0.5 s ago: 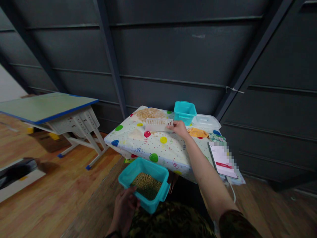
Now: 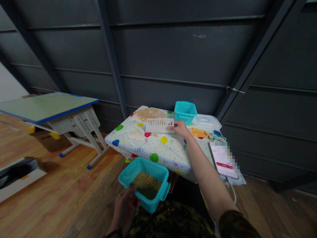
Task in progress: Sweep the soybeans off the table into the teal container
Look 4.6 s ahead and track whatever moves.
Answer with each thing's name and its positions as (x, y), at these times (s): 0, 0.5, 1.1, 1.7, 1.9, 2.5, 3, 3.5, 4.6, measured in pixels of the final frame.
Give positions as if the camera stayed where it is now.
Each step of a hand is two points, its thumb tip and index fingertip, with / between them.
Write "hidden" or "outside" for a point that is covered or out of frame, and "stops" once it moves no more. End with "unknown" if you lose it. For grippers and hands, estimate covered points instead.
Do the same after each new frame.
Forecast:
white slotted plastic scraper: (159, 126) (160, 126) (160, 128) (160, 129) (161, 130) (161, 131) (167, 131) (180, 137) (184, 149)
left hand: (138, 185)/(134, 193) (137, 185)/(134, 191) (138, 185)/(134, 193) (142, 186)/(138, 196) (141, 186)/(138, 195) (142, 185)/(139, 196) (143, 187)/(138, 197) (145, 187)/(142, 196) (143, 185)/(140, 192)
right hand: (166, 128)/(168, 128) (165, 128)/(168, 128) (167, 130)/(168, 129) (167, 131)/(169, 130) (168, 131)/(170, 130) (169, 132)/(170, 131) (176, 135)/(175, 132) (187, 141)/(186, 139) (190, 153)/(200, 142)

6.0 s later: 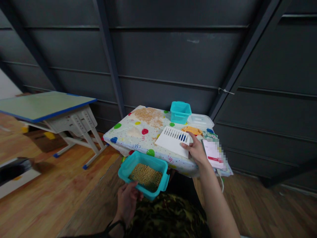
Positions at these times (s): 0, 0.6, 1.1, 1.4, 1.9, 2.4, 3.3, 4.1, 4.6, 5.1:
white slotted plastic scraper: (173, 141) (171, 150) (175, 136) (173, 138) (169, 143) (170, 140) (167, 137) (169, 136) (167, 138) (165, 139)
right hand: (181, 143)/(186, 131) (178, 153)/(185, 139) (181, 138)/(187, 127) (180, 141)/(184, 130) (176, 144)/(180, 132) (178, 142)/(183, 131) (173, 139)/(179, 129) (175, 138)/(181, 128) (174, 140)/(179, 129) (173, 140)/(178, 128)

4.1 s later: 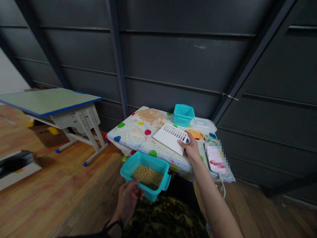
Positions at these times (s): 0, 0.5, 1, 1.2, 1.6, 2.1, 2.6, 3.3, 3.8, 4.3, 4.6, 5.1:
white slotted plastic scraper: (171, 138) (170, 140) (168, 141) (167, 141) (165, 145) (175, 140) (163, 136) (168, 133) (167, 132) (157, 128) (149, 127) (157, 131)
right hand: (178, 140)/(184, 131) (176, 142)/(182, 131) (175, 143)/(180, 131) (175, 143)/(179, 131) (173, 147)/(179, 134) (180, 144)/(188, 135) (168, 145)/(173, 135) (171, 141)/(176, 131) (169, 140)/(173, 130) (161, 139)/(161, 127) (154, 138)/(153, 126) (160, 140)/(163, 129)

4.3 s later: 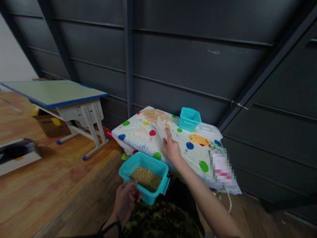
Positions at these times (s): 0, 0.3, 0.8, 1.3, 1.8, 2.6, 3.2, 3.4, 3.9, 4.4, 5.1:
white slotted plastic scraper: (162, 130) (154, 128) (162, 133) (149, 126) (159, 128) (170, 122) (170, 125) (172, 125) (172, 123) (176, 126) (178, 126)
right hand: (165, 142)/(166, 129) (158, 140)/(158, 128) (165, 143)/(168, 131) (153, 139)/(153, 125) (166, 134)/(169, 128) (174, 126)/(176, 124) (174, 130)/(175, 128) (177, 129)/(179, 128) (178, 128)/(179, 126) (182, 130)/(183, 128) (184, 130)/(185, 128)

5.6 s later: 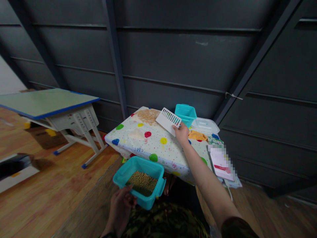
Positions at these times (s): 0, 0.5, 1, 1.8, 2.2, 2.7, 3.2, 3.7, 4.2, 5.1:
white slotted plastic scraper: (168, 121) (167, 122) (164, 123) (161, 124) (168, 122) (166, 123) (165, 122) (167, 122) (165, 122) (159, 124)
right hand: (174, 126)/(174, 125) (172, 128)/(173, 128) (170, 129)/(170, 128) (166, 128)/(166, 125) (172, 126)/(173, 125) (171, 127)/(172, 125) (171, 127)/(171, 125) (173, 127)/(174, 126) (171, 128)/(171, 127) (165, 131)/(166, 130)

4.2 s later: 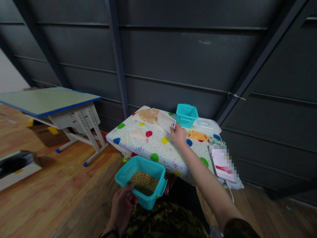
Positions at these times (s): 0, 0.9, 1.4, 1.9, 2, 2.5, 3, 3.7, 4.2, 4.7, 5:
white slotted plastic scraper: (166, 122) (160, 124) (162, 124) (158, 125) (155, 125) (153, 125) (154, 125) (156, 124) (149, 124) (148, 124) (145, 126)
right hand: (172, 127)/(172, 127) (167, 130)/(167, 129) (169, 130)/(169, 128) (164, 131)/(165, 130) (163, 132)/(163, 131) (161, 131)/(162, 132) (162, 130)/(162, 130) (163, 130)/(163, 129) (158, 130)/(158, 129) (157, 130)/(157, 129) (154, 132)/(154, 132)

